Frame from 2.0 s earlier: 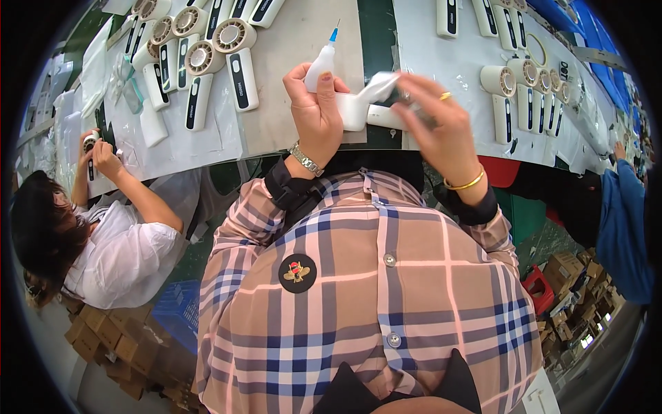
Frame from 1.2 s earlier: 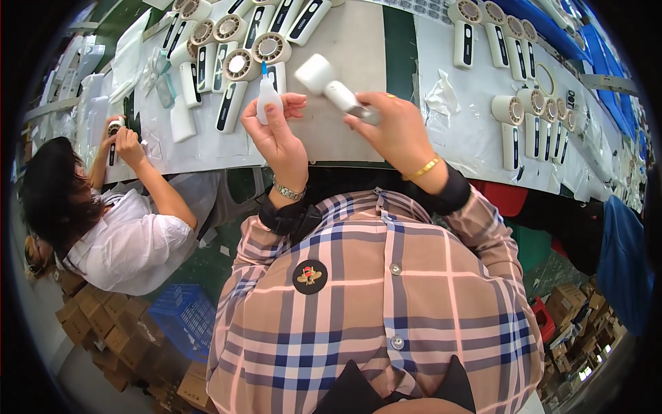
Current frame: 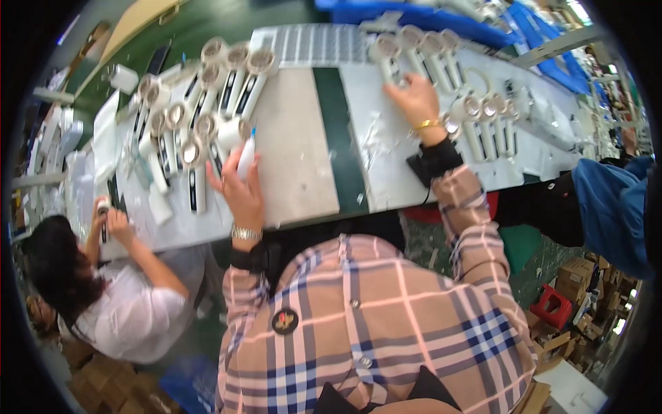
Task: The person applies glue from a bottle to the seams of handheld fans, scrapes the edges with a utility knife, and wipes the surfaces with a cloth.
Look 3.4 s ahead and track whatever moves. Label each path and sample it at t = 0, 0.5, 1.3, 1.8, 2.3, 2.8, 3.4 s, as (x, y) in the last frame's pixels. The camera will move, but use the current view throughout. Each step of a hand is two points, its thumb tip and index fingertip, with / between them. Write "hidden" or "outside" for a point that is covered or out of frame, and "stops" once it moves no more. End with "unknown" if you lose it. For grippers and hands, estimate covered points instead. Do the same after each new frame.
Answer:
glue bottle with blue nozzle: (246, 157) (258, 170) (296, 156) stops
white handheld fan: (390, 63) (431, 21) (337, 186) (338, 188) (325, 180) (314, 182) (313, 182)
metal utility knife: (399, 80) (439, 44) (364, 179) (367, 170) (342, 172) (324, 170) (323, 169)
left hand: (256, 164)/(244, 154) (257, 177)/(251, 166) (295, 163)/(292, 155) stops
right hand: (384, 88)/(406, 77) (412, 47)/(426, 45) (354, 205)/(346, 183) (357, 174)/(361, 157) (345, 175)/(343, 167) (333, 172)/(329, 166) (332, 173)/(327, 166)

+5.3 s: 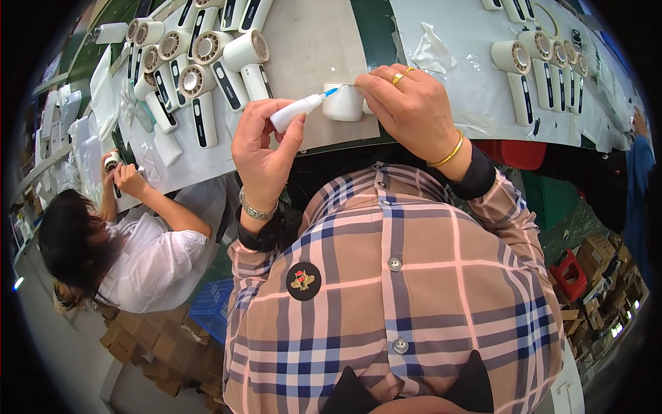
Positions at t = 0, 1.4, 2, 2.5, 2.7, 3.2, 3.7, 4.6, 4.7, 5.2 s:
glue bottle with blue nozzle: (296, 112) (288, 112) (284, 61) (265, 65) (262, 63) (236, 96) (258, 105) (292, 74) (302, 75) (282, 79)
white handheld fan: (355, 103) (357, 102) (338, 98) (351, 104) (342, 109) (333, 63) outside outside stops
white handheld fan: (516, 79) (516, 79) (516, 79) (516, 79) (516, 79) (516, 79) (516, 79) (516, 79) (516, 79) (511, 62)
metal utility knife: (357, 85) (357, 84) (364, 85) (369, 86) (368, 82) (365, 73) outside outside outside outside
left hand: (300, 119)/(292, 105) (292, 118)/(283, 108) (294, 63)/(284, 58) (274, 66)/(266, 58) (304, 74)/(279, 60) (239, 103)/(233, 91) (260, 111)/(256, 100) (284, 84)/(290, 69) (297, 83)/(303, 68) (285, 85)/(285, 73)
right hand: (369, 89)/(364, 82) (370, 90)/(365, 82) (347, 92)/(350, 86) (357, 105)/(361, 79) (360, 130)/(351, 102) (348, 93)/(349, 59) (302, 3)/outside outside (405, 3)/outside (495, 73)/(518, 62)

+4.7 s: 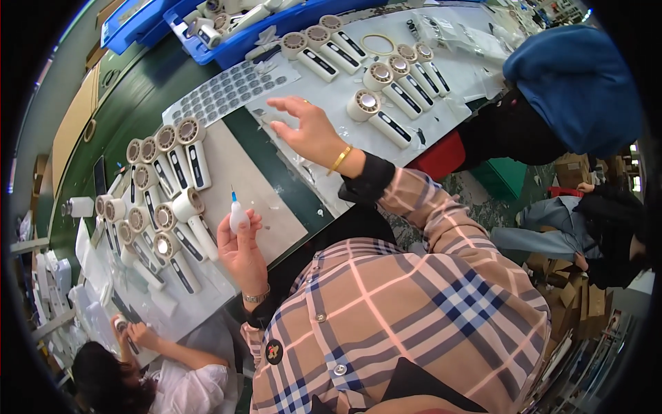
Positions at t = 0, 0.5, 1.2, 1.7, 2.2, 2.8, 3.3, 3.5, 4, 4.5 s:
glue bottle with blue nozzle: (238, 216) (227, 224) stops
white handheld fan: (378, 118) (370, 111) (312, 14) (276, 226) (285, 220) (283, 221) (282, 220) (281, 220) (277, 224) (277, 224)
metal utility knife: (252, 130) (272, 122) (272, 122) (272, 122) (268, 126) (264, 119) (287, 160) (293, 166) (288, 184) (286, 188)
left hand: (237, 224)/(236, 211) (231, 228)/(227, 219) (233, 230)/(228, 221) (234, 226)/(223, 219) (239, 221)/(233, 219) stops
right hand: (276, 124)/(272, 101) (367, 127)/(375, 106) (308, 30)/(321, 7) (289, 230)/(271, 213) (264, 127)/(271, 118) (260, 122)/(256, 118) (280, 164)/(279, 163) (280, 172)/(281, 172) (278, 196)/(279, 185) (280, 196)/(280, 185)

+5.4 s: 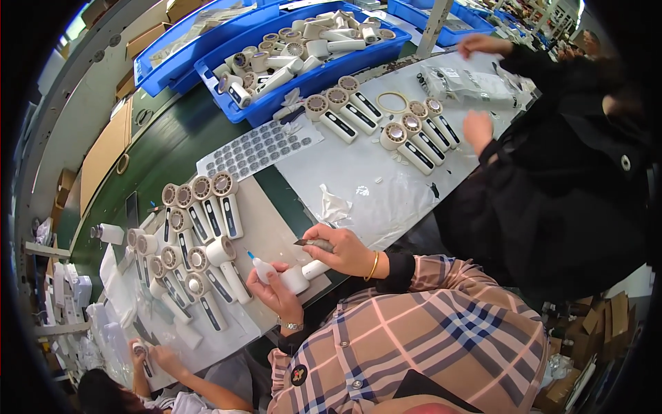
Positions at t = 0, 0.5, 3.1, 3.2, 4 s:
metal utility knife: (314, 243) (312, 245) (284, 272) stops
left hand: (268, 271)/(263, 266) (270, 271)/(264, 266) (274, 267)/(264, 264) (274, 267)/(264, 264) (281, 265)/(267, 262)
right hand: (308, 251)/(307, 238) (309, 252)/(309, 240) (305, 263)/(297, 261) stops

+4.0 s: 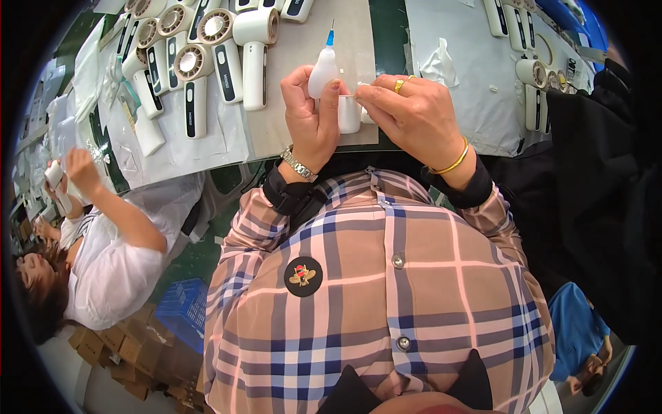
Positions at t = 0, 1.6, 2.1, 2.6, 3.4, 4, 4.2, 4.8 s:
glue bottle with blue nozzle: (324, 72) (290, 120) (292, 120) (291, 120) (282, 123) (309, 70) (309, 68) (270, 87)
metal utility knife: (359, 94) (356, 94) (356, 94) (355, 95) (353, 96) (351, 95) (360, 94) (397, 79)
left hand: (336, 83)/(317, 70) (292, 129)/(285, 111) (295, 128)/(289, 111) (295, 128)/(288, 111) (283, 130)/(277, 115) (312, 77)/(305, 71) (318, 75)/(309, 72) (276, 95)/(261, 84)
right hand: (368, 100)/(365, 92) (370, 100)/(366, 92) (368, 101)/(366, 91) (369, 101)/(365, 92) (367, 102)/(364, 95) (363, 99)/(362, 92) (371, 100)/(369, 89) (395, 95)/(396, 66)

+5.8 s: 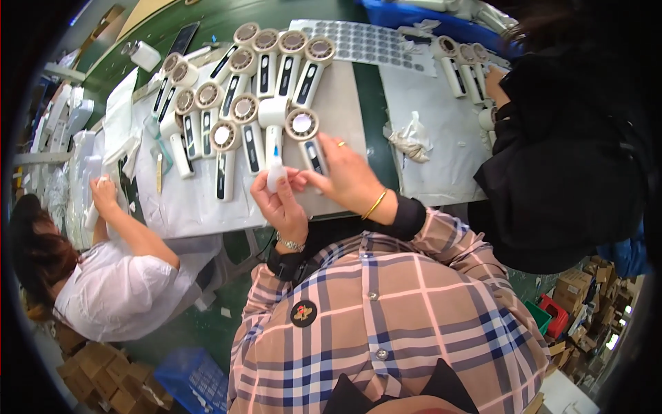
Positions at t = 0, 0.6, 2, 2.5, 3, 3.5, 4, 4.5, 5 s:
glue bottle with blue nozzle: (276, 176) (279, 182) (275, 179) (275, 178) (272, 178) (274, 180) (275, 178) (299, 169) (332, 156)
white handheld fan: (451, 65) (451, 65) (451, 65) (451, 65) (451, 65) (444, 60) (450, 64) (378, 169) (369, 184)
left hand: (279, 180)/(271, 171) (282, 185)/(276, 179) (279, 182)/(272, 175) (279, 182)/(271, 175) (279, 180)/(270, 172) (279, 183)/(270, 176) (280, 181)/(271, 175) (302, 173)/(290, 162) (337, 162)/(328, 154)
right hand: (310, 172)/(319, 138) (323, 179)/(322, 152) (323, 186)/(317, 167) (321, 187)/(316, 169) (370, 130)/(383, 134) (438, 72)/(453, 62) (443, 77)/(455, 69) (383, 183)/(383, 163) (378, 183)/(380, 166)

